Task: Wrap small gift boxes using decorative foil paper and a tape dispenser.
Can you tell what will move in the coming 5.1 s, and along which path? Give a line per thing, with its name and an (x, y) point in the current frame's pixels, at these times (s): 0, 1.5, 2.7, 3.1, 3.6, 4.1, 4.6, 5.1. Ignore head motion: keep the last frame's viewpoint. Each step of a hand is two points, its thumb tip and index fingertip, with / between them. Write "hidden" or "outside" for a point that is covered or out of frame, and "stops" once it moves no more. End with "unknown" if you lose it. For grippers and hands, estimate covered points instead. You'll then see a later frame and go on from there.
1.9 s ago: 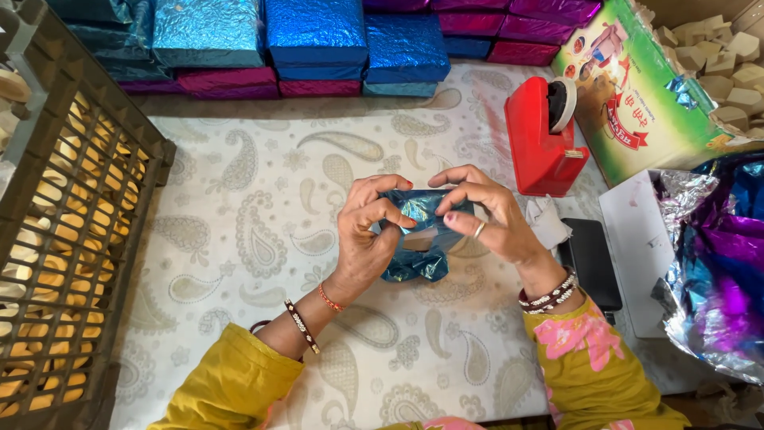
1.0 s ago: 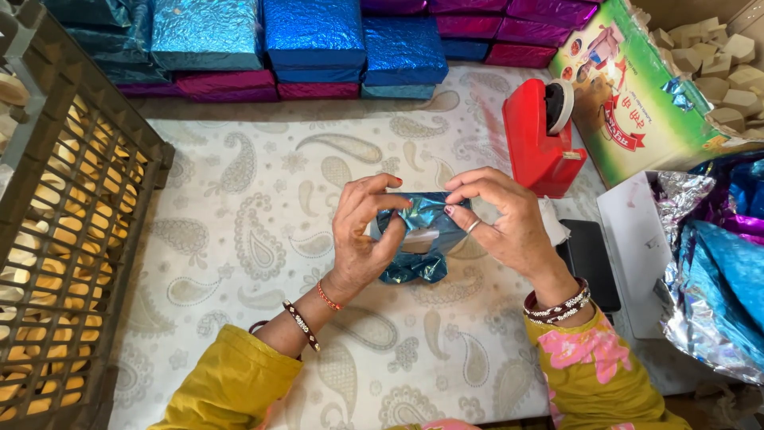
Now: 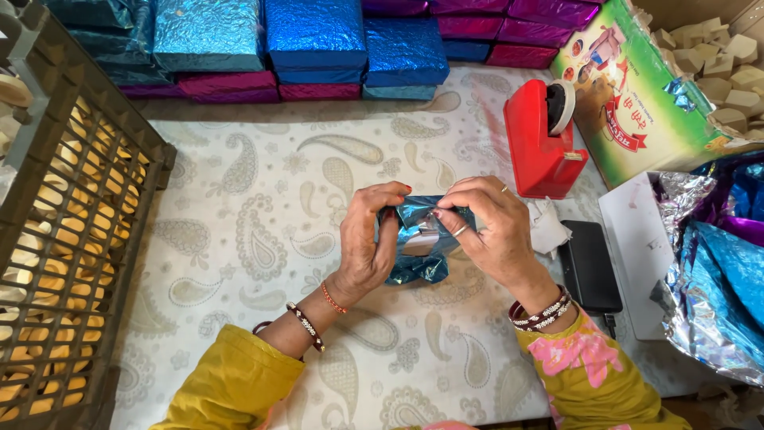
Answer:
left hand: (388, 214)/(398, 204) (400, 221)/(402, 212) (391, 248)/(404, 212) (395, 239)/(401, 219) (405, 244)/(415, 222) (408, 244)/(417, 224) stops
right hand: (436, 214)/(446, 203) (451, 224)/(450, 209) (446, 241)/(446, 212) (448, 238)/(442, 219) (447, 238)/(443, 222) (450, 230)/(445, 206) (450, 236)/(446, 214) (453, 237)/(450, 221)

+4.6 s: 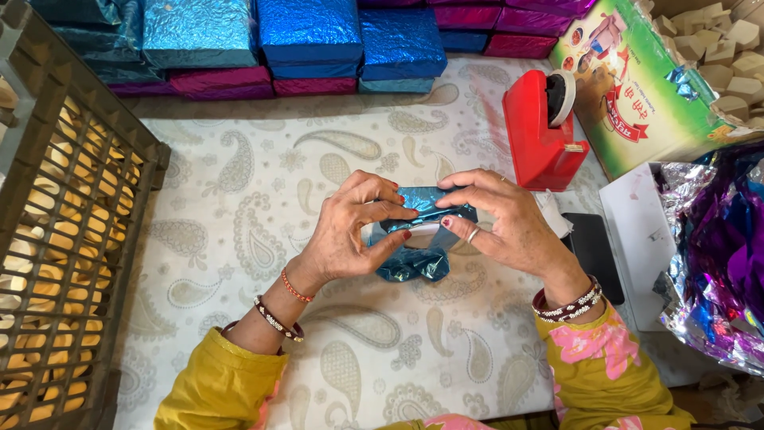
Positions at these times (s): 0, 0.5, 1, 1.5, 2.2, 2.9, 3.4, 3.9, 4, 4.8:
piece of clear tape: hidden hidden hidden hidden hidden (569, 138) (575, 158) (571, 158) (570, 157) (494, 188)
right hand: (446, 227)/(442, 205) (449, 228)/(445, 212) (461, 234)/(462, 196) (474, 237)/(451, 216) (571, 131)/(572, 136) (582, 138)/(578, 134) (575, 162)/(580, 158) (574, 152)/(572, 159) (572, 154)/(570, 160) (502, 186)/(496, 193)

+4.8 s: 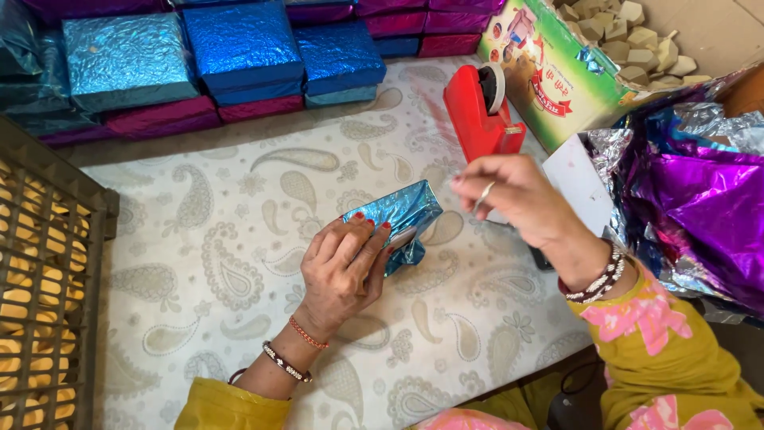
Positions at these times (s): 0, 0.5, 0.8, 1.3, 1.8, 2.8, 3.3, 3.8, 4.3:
piece of clear tape: (456, 184) (420, 214) (418, 213) hidden hidden hidden hidden hidden hidden
right hand: (463, 180)/(458, 188) (425, 213)/(438, 221) (425, 216)/(452, 227) (455, 198)/(458, 211) (423, 231)/(418, 206) (417, 241)/(393, 227) (503, 151)/(500, 143) (521, 120)/(526, 120) (513, 122)/(514, 121)

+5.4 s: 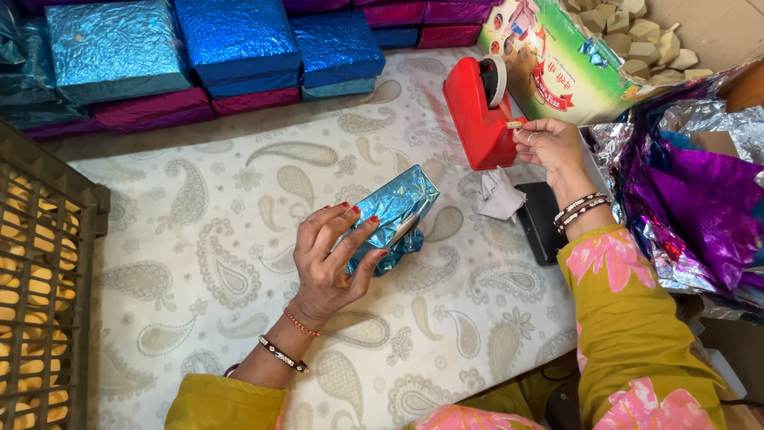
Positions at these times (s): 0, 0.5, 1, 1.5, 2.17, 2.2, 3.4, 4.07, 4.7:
small box wrapped in blue foil: (389, 215) (389, 215) (391, 216) (391, 217) (386, 213) (386, 213) (387, 213) (361, 203) (396, 203)
piece of clear tape: (517, 130) (518, 131) (518, 134) (502, 147) (396, 228) (396, 228) hidden hidden hidden
left hand: (386, 247)/(375, 222) (385, 249)/(374, 222) (386, 249)/(376, 223) (389, 252)/(381, 225) (394, 256)/(382, 229) (394, 256)/(382, 229) (392, 251)/(378, 233) (337, 203)/(317, 188) (353, 214)/(322, 196)
right hand: (517, 132)/(521, 130) (523, 127)/(521, 136) (517, 133)/(516, 140) (508, 144)/(503, 149) (402, 228)/(407, 236) (401, 228)/(406, 235) (454, 195)/(464, 213) (416, 214)/(411, 194) (395, 246)/(410, 204)

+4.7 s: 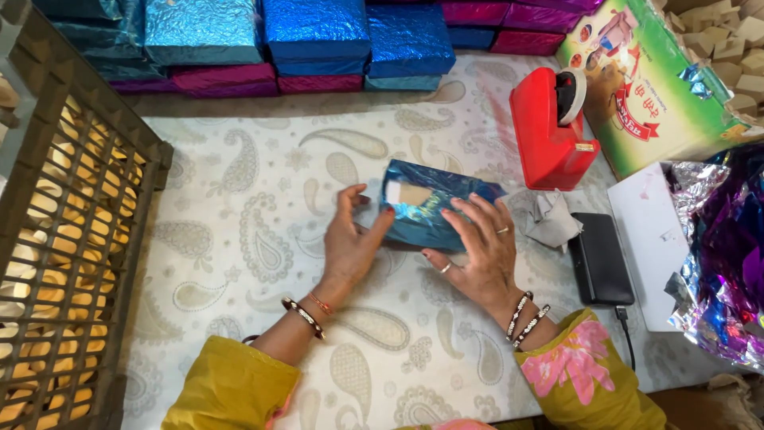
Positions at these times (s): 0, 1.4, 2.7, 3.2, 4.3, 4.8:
small box wrapped in blue foil: (433, 208) (445, 227) (448, 225) (443, 230) (436, 219) (412, 248)
left hand: (388, 212)/(360, 188) (412, 230)/(397, 186) (424, 260)/(411, 225) (420, 250)/(407, 219) (424, 260)/(413, 228) (424, 268)/(423, 226)
right hand: (424, 252)/(447, 212) (444, 246)/(451, 218) (428, 266)/(418, 243) (485, 249)/(463, 231) (446, 239)/(482, 182) (438, 296)/(429, 219)

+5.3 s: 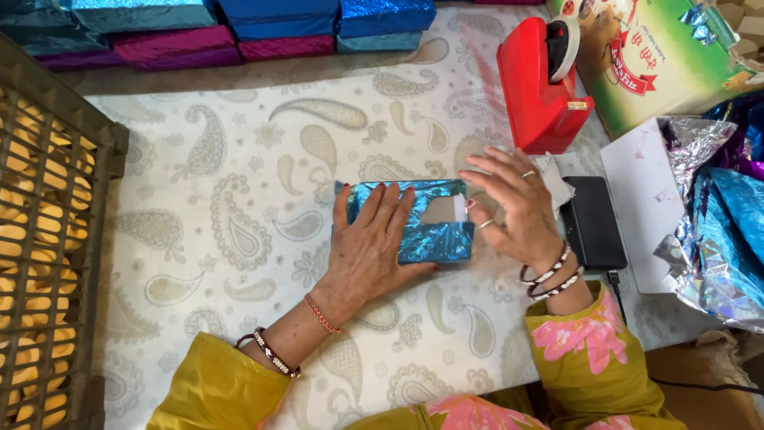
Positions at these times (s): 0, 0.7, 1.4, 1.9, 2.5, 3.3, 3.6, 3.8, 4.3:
piece of clear tape: hidden hidden hidden (576, 90) (580, 77) (580, 110) (584, 111) (586, 109) (581, 116)
left hand: (432, 273)/(411, 187) (429, 266)/(420, 190) (434, 261)/(422, 195) stops
right hand: (473, 206)/(464, 175) (461, 215)/(447, 203) (519, 152)/(519, 143) (580, 92)/(583, 97) (586, 82)/(586, 81) (583, 109)/(592, 106) (586, 114)/(593, 111) (596, 101)/(587, 117) (580, 115)/(578, 123)

